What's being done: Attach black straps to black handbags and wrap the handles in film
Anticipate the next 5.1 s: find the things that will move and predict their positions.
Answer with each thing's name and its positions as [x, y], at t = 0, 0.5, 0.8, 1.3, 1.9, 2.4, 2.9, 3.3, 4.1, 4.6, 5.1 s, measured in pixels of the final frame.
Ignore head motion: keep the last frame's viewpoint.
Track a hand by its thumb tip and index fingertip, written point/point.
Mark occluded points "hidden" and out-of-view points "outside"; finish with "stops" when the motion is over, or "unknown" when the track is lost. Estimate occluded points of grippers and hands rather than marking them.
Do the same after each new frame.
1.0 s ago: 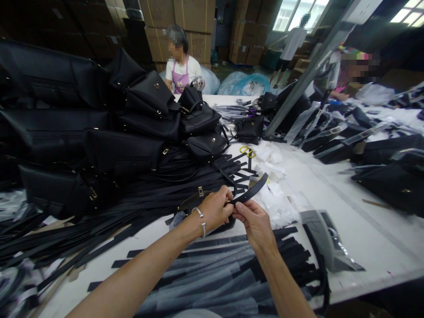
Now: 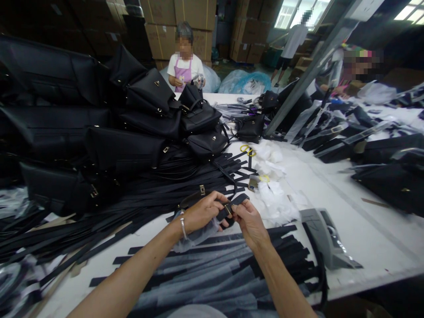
small black handbag with film-wrapped handle: [199, 204] [199, 204] [199, 204] [199, 204] [199, 204] [199, 204] [199, 204] [199, 204] [207, 219] [210, 221] [207, 217]
black leather strap: [237, 203] [244, 207] [242, 249] [225, 269] [238, 258] [233, 259] [235, 270] [238, 224] [257, 293] [260, 305] [251, 301]
left hand: [225, 212]/[228, 204] [221, 228]/[227, 213] [227, 233]/[227, 222] [236, 225]/[232, 216] [231, 230]/[232, 228] [223, 230]/[234, 230] [226, 240]/[235, 242] [223, 240]/[234, 238] [232, 235]/[230, 233] [236, 240]/[237, 236] [229, 239]/[238, 230]
right hand: [233, 206]/[236, 204] [258, 190]/[254, 189] [260, 210]/[253, 212] [234, 247]/[239, 268] [242, 215]/[243, 224] [236, 214]/[232, 209] [243, 223]/[241, 225] [249, 197]/[252, 201] [248, 236]/[242, 241] [239, 249]/[236, 261] [236, 241]/[234, 249]

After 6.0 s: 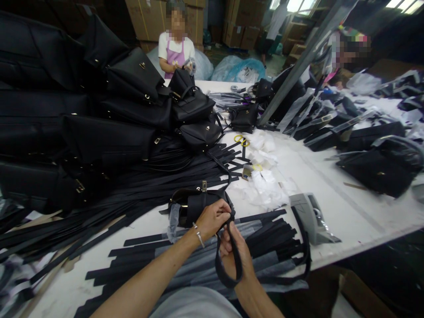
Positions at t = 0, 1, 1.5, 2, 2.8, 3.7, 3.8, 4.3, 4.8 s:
black leather strap: [230, 272] [237, 272] [234, 271] [235, 270] [233, 268] [235, 247] [235, 230] [239, 209] [218, 220]
left hand: [228, 217]/[230, 214] [225, 216]/[232, 214] [224, 219]/[230, 215] [225, 216]/[230, 208] [227, 217]/[235, 209] [227, 218]/[237, 211] [227, 220]/[236, 212] [226, 214]/[227, 211] [212, 225]/[220, 206]
right hand: [230, 222]/[227, 229] [231, 221]/[231, 229] [230, 218]/[231, 229] [232, 218]/[228, 211] [241, 214]/[235, 212] [246, 208]/[242, 208] [250, 203]/[246, 203] [262, 192]/[258, 190] [218, 237]/[210, 206]

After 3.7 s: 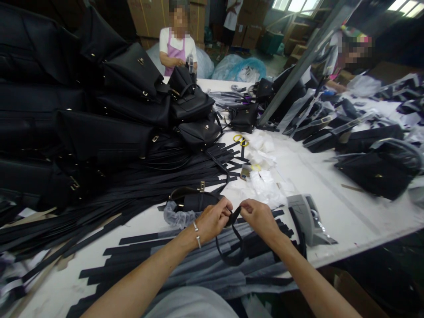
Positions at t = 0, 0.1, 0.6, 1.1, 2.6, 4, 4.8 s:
small black handbag with film-wrapped handle: [197, 205] [198, 205] [199, 205] [190, 204] [185, 195] stops
black leather strap: [232, 247] [232, 230] [236, 209] [214, 220] [196, 219] [190, 228] [195, 229]
left hand: [224, 219]/[234, 211] [224, 220]/[234, 213] [223, 215]/[225, 211] [209, 225]/[217, 206] [184, 209]/[182, 203] [180, 222]/[184, 226] [189, 232]/[191, 238]
right hand: [243, 208]/[240, 208] [248, 203]/[244, 204] [260, 193]/[256, 191] [215, 238]/[207, 206] [204, 215]/[197, 215] [192, 227]/[186, 205] [194, 226]/[187, 214]

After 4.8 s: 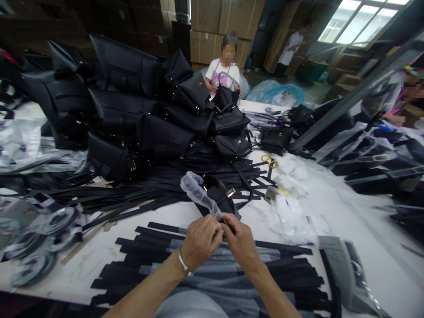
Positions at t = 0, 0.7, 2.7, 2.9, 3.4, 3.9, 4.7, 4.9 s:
small black handbag with film-wrapped handle: [217, 196] [219, 198] [211, 203] [212, 203] [212, 200] [218, 197] [238, 268] [238, 268]
black leather strap: [223, 228] [229, 226] [237, 254] [235, 248] [238, 237] [240, 235] [247, 265] [246, 266]
left hand: [219, 229]/[219, 234] [222, 210]/[220, 213] [227, 232]/[228, 236] [229, 236]/[230, 239] [230, 218]/[233, 215] [232, 240]/[238, 225] [235, 241]/[229, 228] [240, 243]/[234, 226]
right hand: [223, 225]/[217, 213] [227, 227]/[224, 219] [232, 219]/[225, 211] [231, 209]/[226, 211] [236, 212]/[231, 209] [237, 223]/[240, 223] [249, 218]/[249, 222] [240, 234]/[247, 237]

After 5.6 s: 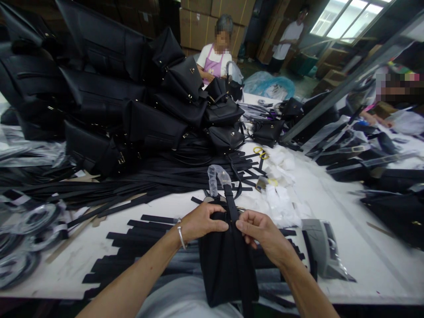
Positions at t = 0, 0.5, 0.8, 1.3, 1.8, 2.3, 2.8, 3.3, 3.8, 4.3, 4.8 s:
small black handbag with film-wrapped handle: [228, 256] [223, 261] [222, 261] [222, 264] [222, 264] [222, 264] [221, 265] [221, 265] [221, 265] [227, 243] [242, 179]
black leather strap: [239, 252] [227, 261] [226, 261] [227, 262] [227, 263] [228, 264] [227, 265] [227, 265] [229, 264] [246, 240] [240, 207]
left hand: [230, 228]/[231, 221] [226, 231]/[229, 226] [222, 229]/[229, 228] [221, 233]/[227, 234] [220, 229]/[225, 234] [219, 236]/[225, 237] [220, 236]/[221, 238] [220, 237]/[227, 236] [222, 239]/[231, 236] [237, 242]/[239, 243] [234, 214]/[236, 213]
right hand: [236, 222]/[242, 228] [230, 223]/[233, 221] [228, 228]/[227, 218] [227, 227]/[229, 224] [226, 234]/[228, 225] [226, 233]/[228, 224] [225, 232]/[230, 224] [228, 233]/[231, 226] [227, 238]/[232, 227] [239, 211]/[238, 208] [236, 219]/[233, 214]

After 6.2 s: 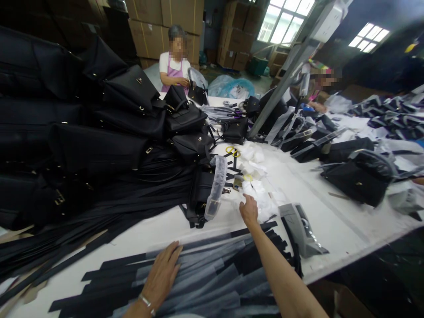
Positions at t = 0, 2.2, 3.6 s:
black leather strap: [199, 220] [199, 220] [189, 242]
small translucent film sleeve: hidden [213, 263] [172, 272]
left hand: [174, 263]/[181, 248] outside [172, 268]/[172, 272]
right hand: [244, 202]/[245, 194] [214, 258]/[208, 264] [192, 237]/[192, 234]

